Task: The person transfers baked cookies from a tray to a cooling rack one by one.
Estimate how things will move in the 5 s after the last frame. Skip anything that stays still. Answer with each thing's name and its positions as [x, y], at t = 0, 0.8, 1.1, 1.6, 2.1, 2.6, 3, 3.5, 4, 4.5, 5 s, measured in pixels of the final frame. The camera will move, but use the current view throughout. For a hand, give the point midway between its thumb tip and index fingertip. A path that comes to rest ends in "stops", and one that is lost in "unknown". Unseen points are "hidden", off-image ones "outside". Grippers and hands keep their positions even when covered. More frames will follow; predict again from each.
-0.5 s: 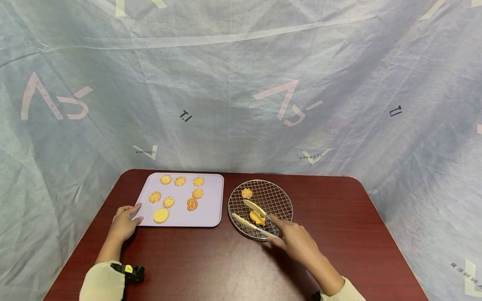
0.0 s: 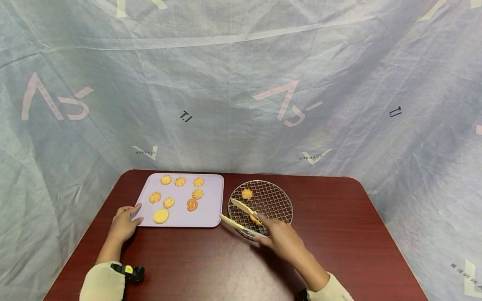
metal tongs with pale yellow tips: [246, 221] [232, 220] [228, 220] [216, 219] [211, 218] [208, 217] [207, 215] [207, 214] [208, 214] [213, 214] [217, 214]
right hand: [257, 226] [242, 226] [238, 226] [227, 224] [220, 223] [216, 223] [215, 220] [215, 219] [216, 219] [219, 221] [225, 221]

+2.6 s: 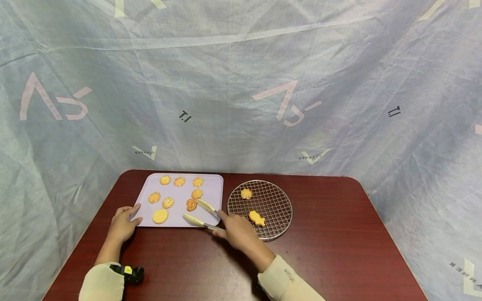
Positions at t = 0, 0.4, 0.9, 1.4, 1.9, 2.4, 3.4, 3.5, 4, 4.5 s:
metal tongs with pale yellow tips: [207, 217] [206, 215] [207, 214] [208, 214] [212, 214] [217, 215] [235, 214] [237, 213] [250, 211] [261, 211]
pretzel-shaped cookie: [191, 204] [191, 204] [192, 204] [191, 203] [196, 203] [200, 204] [218, 201] [221, 200] [233, 197] [246, 195]
right hand: [216, 223] [215, 220] [214, 219] [216, 219] [219, 221] [225, 221] [244, 222] [246, 221] [258, 219] [270, 217]

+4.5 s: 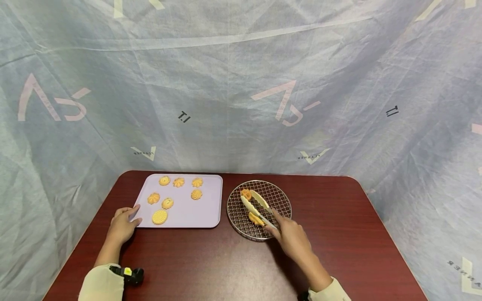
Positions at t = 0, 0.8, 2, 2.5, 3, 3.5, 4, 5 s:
metal tongs with pale yellow tips: [261, 211] [275, 206] [276, 207] [272, 206] [265, 206] [258, 205] [248, 205] [229, 205]
pretzel-shaped cookie: [246, 195] [262, 191] stops
right hand: [269, 217] [284, 213] [284, 213] [280, 213] [275, 216] [271, 220] [263, 219] [241, 215]

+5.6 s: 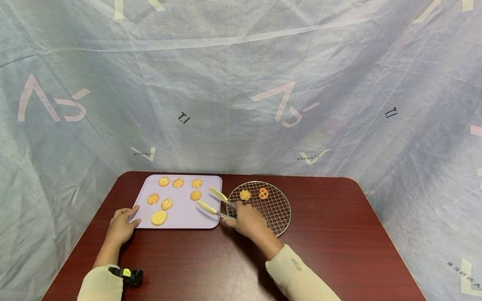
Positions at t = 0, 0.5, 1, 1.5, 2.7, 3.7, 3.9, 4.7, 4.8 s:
metal tongs with pale yellow tips: [218, 206] [212, 205] [209, 204] [209, 203] [214, 204] [223, 207] [225, 208] [235, 209] [236, 209]
round ridged butter cookie: [196, 196] [196, 196] [196, 196] [196, 194] [200, 197] [208, 198] [210, 199] [219, 199] [221, 200]
right hand: [230, 216] [223, 216] [221, 214] [220, 212] [225, 215] [234, 219] [237, 220] [246, 223] [247, 222]

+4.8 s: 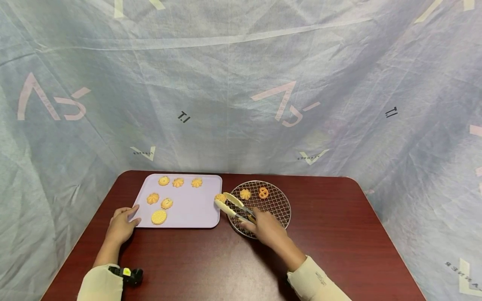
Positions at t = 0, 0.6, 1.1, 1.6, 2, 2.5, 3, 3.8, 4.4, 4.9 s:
metal tongs with pale yellow tips: [236, 208] [246, 209] [255, 209] [265, 210] [273, 211] [283, 214] [287, 216] [288, 215] [280, 214] [269, 210]
round ridged butter cookie: [221, 199] [230, 198] [240, 198] [250, 199] [258, 199] [267, 201] [272, 203] stops
right hand: [247, 221] [257, 224] [266, 226] [275, 225] [284, 224] [293, 229] [298, 230] [300, 231] [292, 229] [279, 224]

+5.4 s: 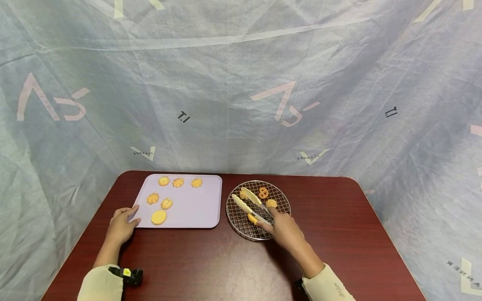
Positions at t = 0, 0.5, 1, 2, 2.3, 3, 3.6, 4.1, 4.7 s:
metal tongs with pale yellow tips: [254, 208] [242, 207] [232, 203] [216, 197] [213, 197] [209, 192] [208, 190] [209, 190] [212, 192]
right hand: [263, 216] [249, 215] [238, 212] [225, 206] [222, 206] [218, 201] [217, 198] [219, 200] [221, 202]

